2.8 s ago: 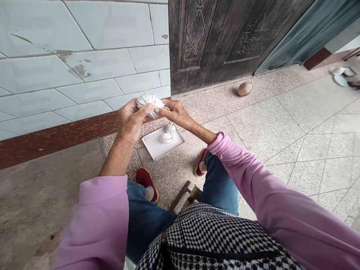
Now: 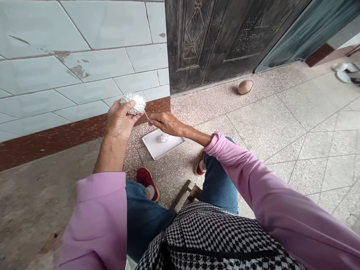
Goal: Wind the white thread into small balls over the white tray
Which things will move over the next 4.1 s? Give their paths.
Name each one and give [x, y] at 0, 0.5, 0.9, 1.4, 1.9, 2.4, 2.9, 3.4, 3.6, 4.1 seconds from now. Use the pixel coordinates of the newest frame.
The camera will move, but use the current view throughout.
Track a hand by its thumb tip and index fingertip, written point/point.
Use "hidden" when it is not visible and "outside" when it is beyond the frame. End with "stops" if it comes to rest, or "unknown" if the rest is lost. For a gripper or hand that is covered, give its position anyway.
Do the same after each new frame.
large white thread ball: [134, 103] [131, 104] [140, 106] [156, 114] [154, 111] [140, 103] [146, 110] [156, 114] [157, 113] [150, 109]
left hand: [139, 102]/[127, 101] [133, 100]/[125, 102] [147, 103]/[131, 102] [156, 109]/[153, 109] [155, 112]/[148, 105] [141, 102]/[132, 101] [153, 110]/[144, 104] [157, 114]/[154, 107] [159, 113]/[154, 106] [154, 107]/[147, 103]
right hand: [148, 121]/[153, 128] [152, 125]/[156, 131] [144, 121]/[147, 129] [146, 100]/[162, 106] [145, 92]/[159, 105] [147, 116]/[154, 121] [140, 103]/[156, 112] [143, 93]/[164, 102] [143, 93]/[164, 102] [145, 97]/[161, 105]

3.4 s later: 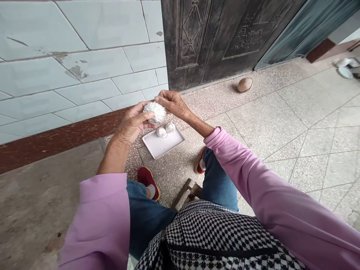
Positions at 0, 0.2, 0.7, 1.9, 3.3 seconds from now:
large white thread ball: [155, 113] [155, 112] [148, 108] [153, 114] [135, 107]
left hand: [156, 113]/[153, 106] [157, 112]/[153, 106] [152, 106]/[146, 103] [154, 109]/[153, 108] [147, 111]/[131, 101]
right hand: [141, 92]/[163, 102] [141, 92]/[162, 101] [143, 97]/[159, 104] [142, 98]/[160, 103] [147, 112]/[157, 119]

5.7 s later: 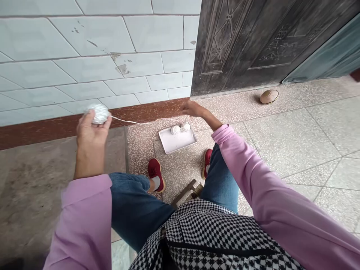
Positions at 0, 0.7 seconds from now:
large white thread ball: [98, 114] [149, 108]
left hand: [100, 108]/[91, 115] [151, 107]/[145, 103]
right hand: [183, 112]/[181, 114] [146, 112]/[144, 111]

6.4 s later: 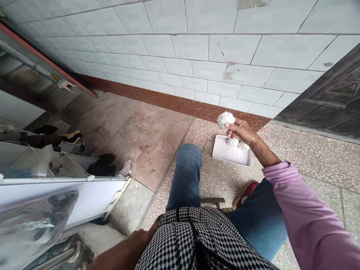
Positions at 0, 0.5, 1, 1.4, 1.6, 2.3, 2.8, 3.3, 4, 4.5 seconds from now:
large white thread ball: [226, 120] [225, 121] [226, 121] [226, 121] [228, 122] [242, 122] [239, 114] [238, 113] [263, 123] [255, 110]
right hand: [219, 127]/[225, 124] [219, 126]/[224, 124] [220, 128]/[225, 126] [220, 128]/[226, 125] [221, 129]/[227, 126] [236, 126]/[241, 133] [237, 120]/[239, 118] [234, 121]/[238, 131] [271, 104]/[271, 121] [244, 119]/[254, 129]

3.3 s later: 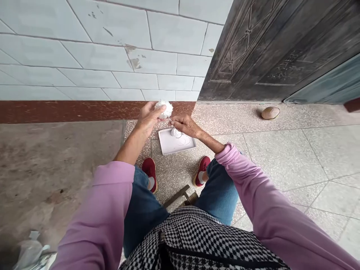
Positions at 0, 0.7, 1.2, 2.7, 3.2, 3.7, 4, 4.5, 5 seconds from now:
large white thread ball: [164, 110] [187, 114] [176, 104] [166, 103] [176, 117] [179, 118] [173, 107] [164, 105] [169, 118]
left hand: [170, 106]/[162, 104] [191, 107]/[188, 108] [180, 102]/[172, 99] [168, 101]/[161, 96] [181, 114]/[178, 111] [180, 113]/[180, 111] [172, 104]/[172, 103] [165, 103]/[159, 100] [170, 120]/[166, 108]
right hand: [162, 120]/[172, 127] [186, 95]/[194, 109] [172, 114]/[184, 121] [168, 117]/[179, 124] [169, 110]/[184, 117] [173, 97]/[187, 109] [175, 100]/[179, 111] [169, 114]/[173, 120] [159, 109]/[168, 109]

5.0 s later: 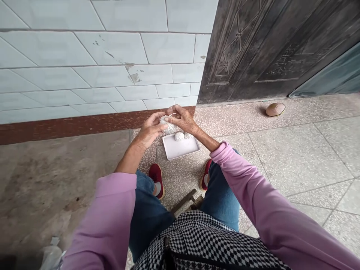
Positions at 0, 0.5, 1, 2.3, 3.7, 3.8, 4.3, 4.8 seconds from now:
large white thread ball: [168, 124] [166, 118] [159, 117] [166, 121] [183, 120] [186, 120] [187, 118] [186, 124]
left hand: [169, 126]/[165, 115] [169, 124]/[159, 112] [165, 119]/[156, 110] [166, 119]/[165, 112] [184, 122]/[182, 113] [186, 122]/[184, 113] [190, 120]/[186, 110] [189, 123]/[188, 119]
right hand: [159, 117]/[167, 116] [152, 116]/[159, 116] [165, 109]/[167, 106] [156, 104]/[169, 113] [175, 108]/[191, 115] [176, 107]/[191, 114] [178, 103]/[192, 107] [178, 99]/[188, 106]

